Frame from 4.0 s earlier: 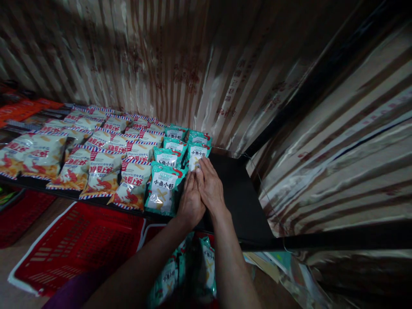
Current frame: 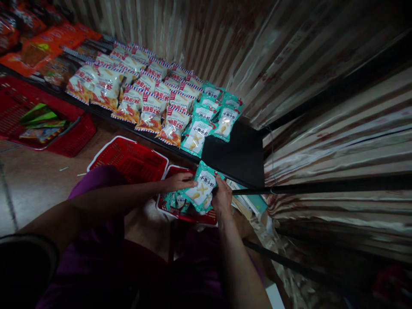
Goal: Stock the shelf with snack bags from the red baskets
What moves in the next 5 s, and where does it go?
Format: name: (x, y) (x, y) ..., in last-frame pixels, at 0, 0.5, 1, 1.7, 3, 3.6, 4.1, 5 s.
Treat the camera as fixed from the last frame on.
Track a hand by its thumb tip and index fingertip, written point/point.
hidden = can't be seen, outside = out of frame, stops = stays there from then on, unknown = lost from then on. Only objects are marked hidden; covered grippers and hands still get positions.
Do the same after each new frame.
teal and white snack bag: (203, 187) (210, 185) (205, 177) (201, 186) (194, 179) (193, 181) (191, 181) (187, 184)
left hand: (198, 183)/(199, 184) (199, 190)/(198, 187) (196, 183)/(195, 181) (193, 176)/(197, 169) (188, 162)/(186, 165) (188, 166)/(186, 168) unknown
right hand: (217, 175)/(213, 177) (228, 175)/(223, 177) (216, 179)/(210, 175) (201, 202)/(200, 193) (206, 193)/(203, 190) (202, 192)/(200, 183) (194, 195)/(195, 180) (195, 186)/(200, 176)

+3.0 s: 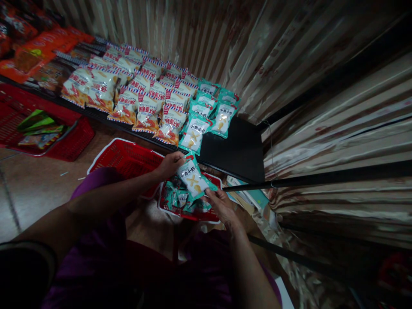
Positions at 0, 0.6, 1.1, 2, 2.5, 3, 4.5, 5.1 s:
teal and white snack bag: (193, 178) (193, 180) (191, 180) (186, 182) (193, 179) (198, 183) (207, 172) (203, 176)
right hand: (206, 190)/(203, 188) (202, 190)/(199, 181) (194, 193)/(194, 178) (194, 185)/(199, 175) (197, 183)/(201, 173) (218, 176)/(213, 175) (210, 184)/(209, 175) (205, 190)/(205, 175)

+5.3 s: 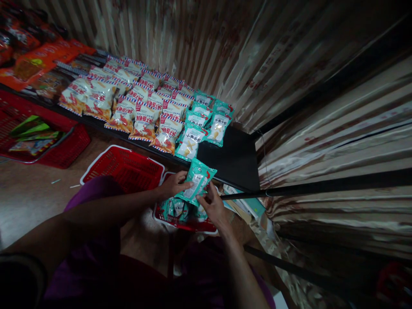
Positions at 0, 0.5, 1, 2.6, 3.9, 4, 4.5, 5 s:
teal and white snack bag: (196, 182) (200, 180) (205, 180) (208, 181) (215, 171) (215, 167) (223, 162) (228, 148)
left hand: (196, 186)/(194, 177) (196, 183)/(196, 174) (194, 184)/(203, 177) (203, 183)/(202, 178) (212, 171)/(210, 167) (212, 168)/(210, 164) (217, 161)/(213, 154) (219, 152)/(216, 141)
right hand: (197, 196)/(205, 179) (203, 193)/(205, 183) (210, 197)/(214, 182) unknown

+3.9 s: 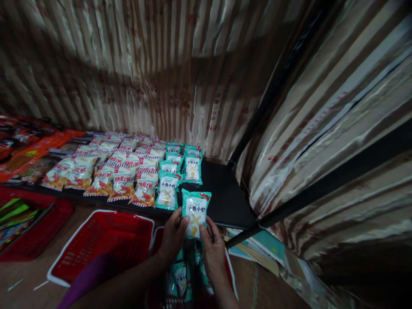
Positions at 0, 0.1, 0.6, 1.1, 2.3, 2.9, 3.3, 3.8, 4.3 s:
teal and white snack bag: (195, 214) (195, 209) (202, 201) (201, 186) (195, 177) stops
left hand: (189, 215)/(189, 210) (189, 211)/(190, 207) (195, 202)/(191, 195) (193, 193)/(190, 182) stops
right hand: (202, 225)/(204, 214) (204, 222)/(206, 212) (208, 213)/(213, 205) (206, 196)/(211, 196) (200, 184)/(203, 183) (199, 186)/(202, 185) (199, 186)/(201, 182) (197, 186)/(200, 181) (195, 185)/(199, 179)

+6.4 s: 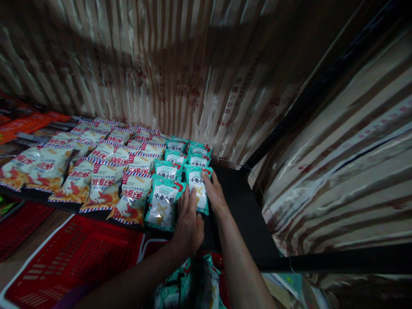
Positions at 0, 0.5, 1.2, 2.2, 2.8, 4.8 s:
left hand: (197, 216)/(195, 190) (196, 216)/(195, 190) (199, 219)/(199, 192) (174, 199)/(171, 177) (174, 207)/(170, 182) (151, 294)/(154, 296)
right hand: (204, 173)/(208, 167) (220, 158)/(208, 158) (214, 172)/(214, 164) (181, 201)/(187, 185) (183, 203)/(188, 186) (169, 295)/(168, 277)

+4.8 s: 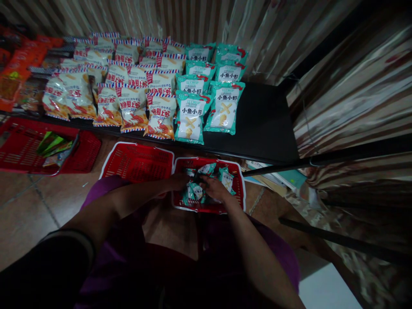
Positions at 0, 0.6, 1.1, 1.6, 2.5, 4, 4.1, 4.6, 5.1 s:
teal and white snack bag: (195, 191) (198, 191) (203, 181) (204, 184) (205, 183) (194, 175) (194, 177) (197, 183) (211, 172)
right hand: (201, 184)/(199, 177) (206, 187)/(203, 179) (214, 171)/(207, 171) (213, 172)/(209, 173) (215, 169)/(213, 171) (197, 192)/(199, 181) (197, 195)/(198, 182) (212, 171)/(211, 167) (230, 160)/(233, 162)

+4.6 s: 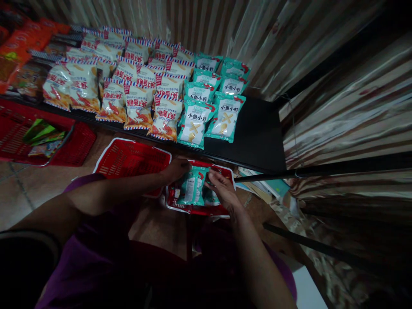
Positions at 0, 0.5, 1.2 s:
teal and white snack bag: (194, 185) (209, 175) (217, 169)
left hand: (191, 167)/(191, 171) (208, 177)/(211, 176) (211, 189)/(208, 188)
right hand: (209, 174)/(208, 171) (227, 166)/(229, 168) (240, 162)/(242, 169)

